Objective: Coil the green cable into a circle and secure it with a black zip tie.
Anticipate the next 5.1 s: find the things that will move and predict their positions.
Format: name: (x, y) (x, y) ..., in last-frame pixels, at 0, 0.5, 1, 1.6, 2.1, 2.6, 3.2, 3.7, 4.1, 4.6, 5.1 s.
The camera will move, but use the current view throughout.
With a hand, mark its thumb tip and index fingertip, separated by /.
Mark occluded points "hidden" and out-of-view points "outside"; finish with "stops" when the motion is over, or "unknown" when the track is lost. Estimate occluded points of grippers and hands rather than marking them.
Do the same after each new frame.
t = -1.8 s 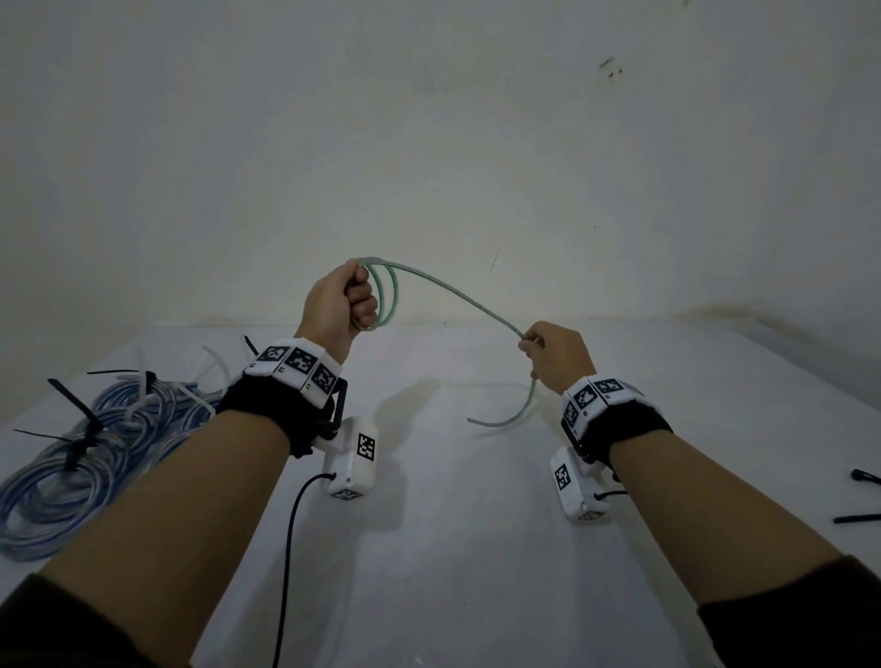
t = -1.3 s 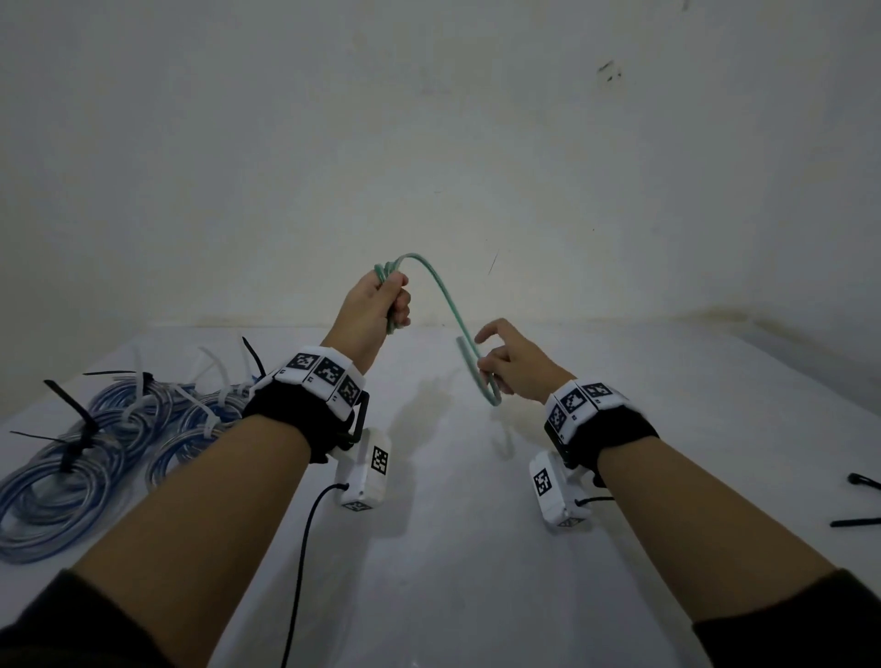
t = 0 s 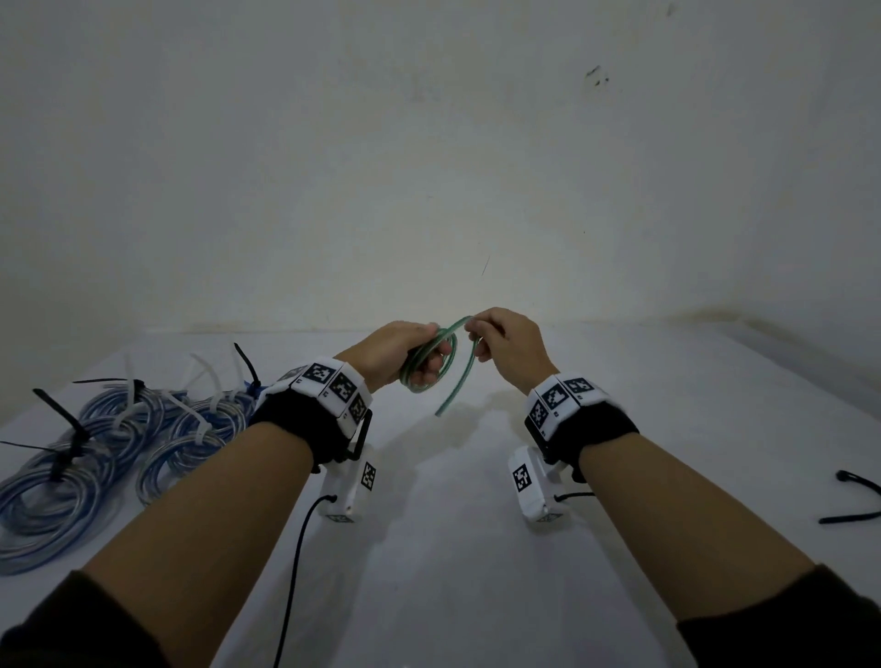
green cable: (435, 358) (413, 318) (422, 313) (421, 316) (438, 309) (468, 345) (556, 346) (729, 397) (778, 418) (680, 381) (526, 355)
black zip tie: (862, 499) (862, 499) (862, 499) (862, 499) (862, 499) (862, 499) (862, 499) (862, 499) outside (783, 349) (565, 336)
left hand: (434, 322)/(446, 351) (388, 284)/(405, 302) (393, 281)/(411, 293) (410, 285)/(426, 295) (452, 306)/(465, 311) (473, 314)/(482, 337) (540, 306)/(556, 333) (719, 356)/(732, 383) (766, 374)/(785, 404) (668, 342)/(681, 370) (515, 320)/(526, 345)
right hand: (478, 323)/(469, 331) (486, 356)/(454, 349) (460, 380)/(446, 325) (446, 340)/(442, 342) (441, 349)/(454, 351) (482, 306)/(466, 308) (567, 314)/(560, 312) (784, 400)/(769, 404) outside (790, 353)/(796, 356) (571, 332)/(567, 335)

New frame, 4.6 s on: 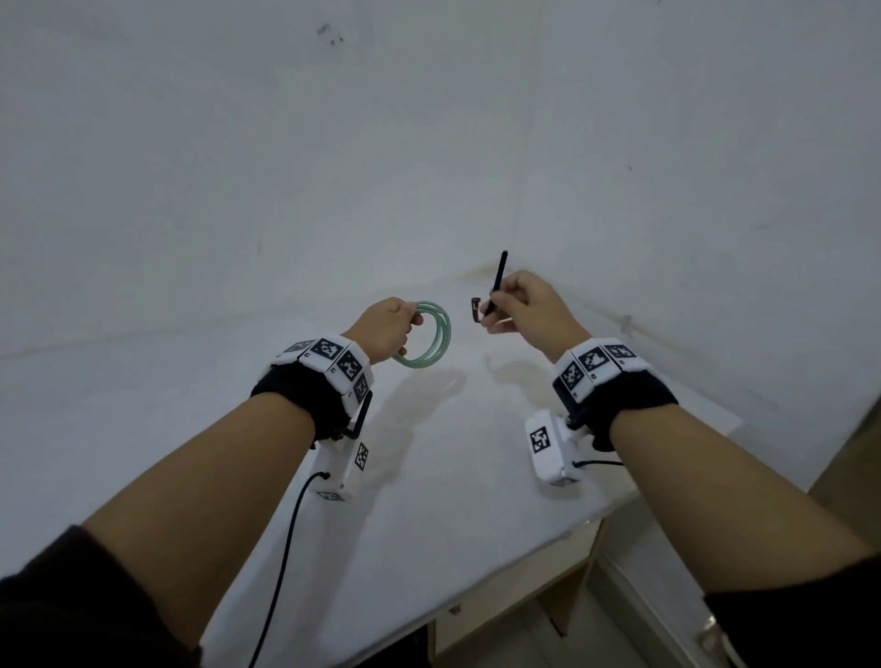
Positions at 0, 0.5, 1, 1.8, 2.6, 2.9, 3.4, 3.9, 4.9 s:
green cable: (421, 335) (273, 336) (160, 359) (101, 351) (109, 361) (123, 369) (158, 387) (167, 388) outside
black zip tie: (491, 292) (295, 309) (150, 307) (96, 319) (116, 325) (124, 333) (165, 331) (174, 334) outside
left hand: (409, 300)/(418, 324) (255, 301)/(268, 325) (142, 311)/(154, 331) (91, 302)/(92, 306) (103, 310)/(106, 319) (114, 321)/(120, 328) (145, 330)/(165, 331) (153, 334)/(168, 346) outside
right hand: (498, 294)/(498, 296) (307, 304)/(300, 308) (168, 301)/(165, 318) (125, 310)/(120, 329) (134, 309)/(130, 332) (137, 309)/(128, 313) (197, 293)/(190, 298) (199, 297)/(194, 314) outside/(1, 337)

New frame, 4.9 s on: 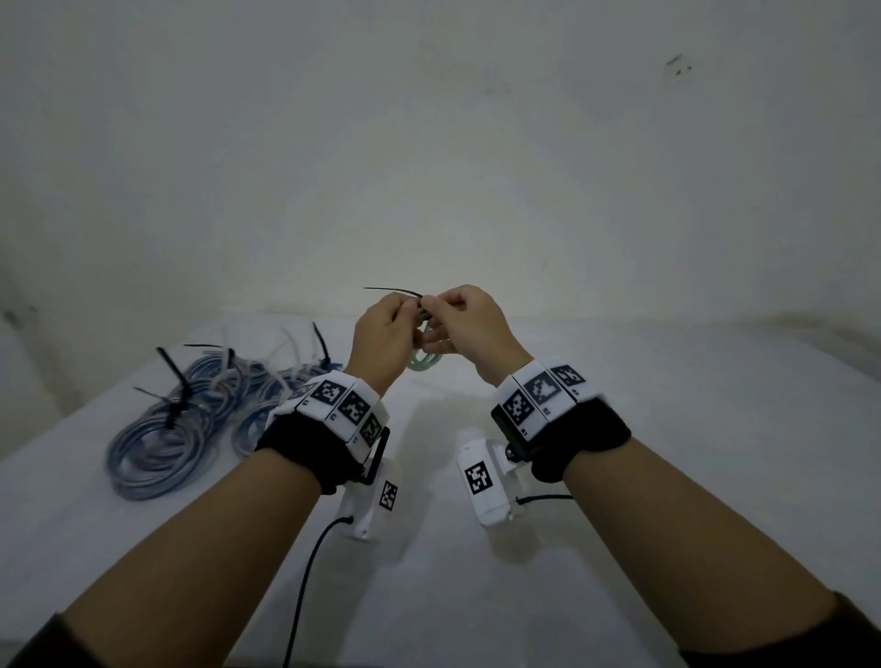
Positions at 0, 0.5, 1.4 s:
green cable: (423, 347) (281, 370) (266, 443)
black zip tie: (407, 296) (284, 315) (275, 392)
left hand: (409, 299)/(425, 310) (266, 327)/(274, 315) (249, 387)/(255, 391)
right hand: (426, 297)/(432, 307) (299, 348)/(302, 338) (292, 423)/(290, 420)

